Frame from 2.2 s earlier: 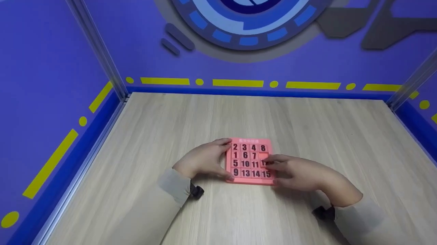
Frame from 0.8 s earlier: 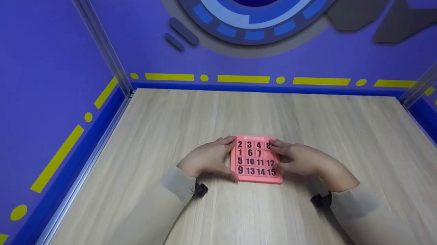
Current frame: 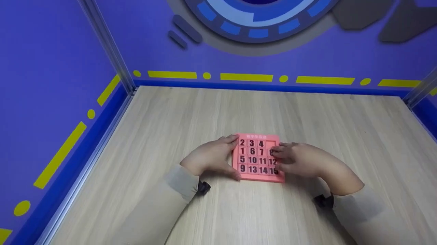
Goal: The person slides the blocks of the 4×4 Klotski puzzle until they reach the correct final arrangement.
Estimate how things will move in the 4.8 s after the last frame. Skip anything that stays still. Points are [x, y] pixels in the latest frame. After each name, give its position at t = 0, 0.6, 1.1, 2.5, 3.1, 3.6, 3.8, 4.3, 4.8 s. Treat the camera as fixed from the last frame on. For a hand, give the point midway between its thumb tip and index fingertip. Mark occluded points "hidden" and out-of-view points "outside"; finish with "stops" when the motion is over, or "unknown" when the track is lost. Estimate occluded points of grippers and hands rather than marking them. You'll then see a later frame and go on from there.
pink number 4 tile: [261, 144] [261, 144] [261, 144] [270, 146] hidden hidden hidden hidden hidden
pink number 3 tile: [251, 143] [251, 143] [251, 143] [251, 143] [252, 143] [261, 143] [261, 143] hidden hidden
right hand: [275, 162] [270, 155] [265, 155] [265, 152] [256, 154] [263, 154] [263, 154] [253, 153] [246, 155]

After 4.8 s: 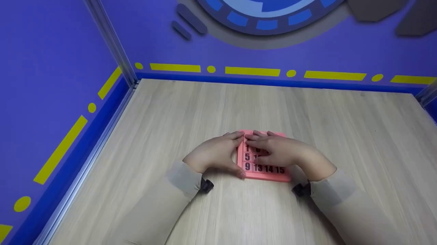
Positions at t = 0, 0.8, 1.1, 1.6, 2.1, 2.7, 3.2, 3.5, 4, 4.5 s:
pink number 2 tile: [248, 140] [257, 140] stops
pink number 1 tile: [247, 148] [247, 148] [247, 148] [247, 148] [247, 148] [248, 147] [248, 140] stops
right hand: [252, 153] [263, 151] [265, 152] [264, 152] [258, 161] [256, 161] [255, 155] [255, 155] [257, 166] [255, 172]

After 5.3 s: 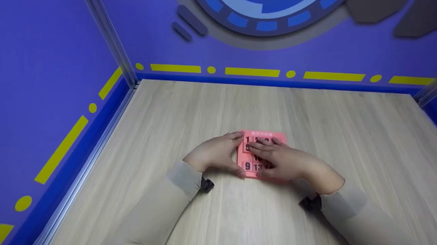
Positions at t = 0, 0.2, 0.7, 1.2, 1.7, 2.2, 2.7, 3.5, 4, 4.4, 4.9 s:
pink number 9 tile: [248, 166] [248, 166] [248, 166] [248, 165] [248, 157] stops
pink number 13 tile: [258, 167] [258, 167] [258, 167] [258, 167] [258, 167] [258, 167] [258, 167] [249, 167] stops
right hand: [255, 162] [258, 160] [258, 179] [258, 181] [257, 175] [263, 176] [268, 186] [260, 187] [266, 182] [278, 182] [273, 184]

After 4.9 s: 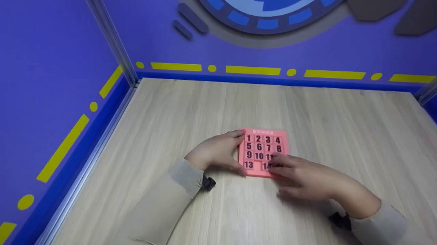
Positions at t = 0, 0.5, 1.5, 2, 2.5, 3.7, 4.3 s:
pink number 15 tile: hidden hidden [281, 168] [281, 168] [281, 168] [278, 168] [270, 167]
right hand: [274, 182] [270, 182] [290, 180] [291, 184] [290, 185] [289, 187] [282, 187]

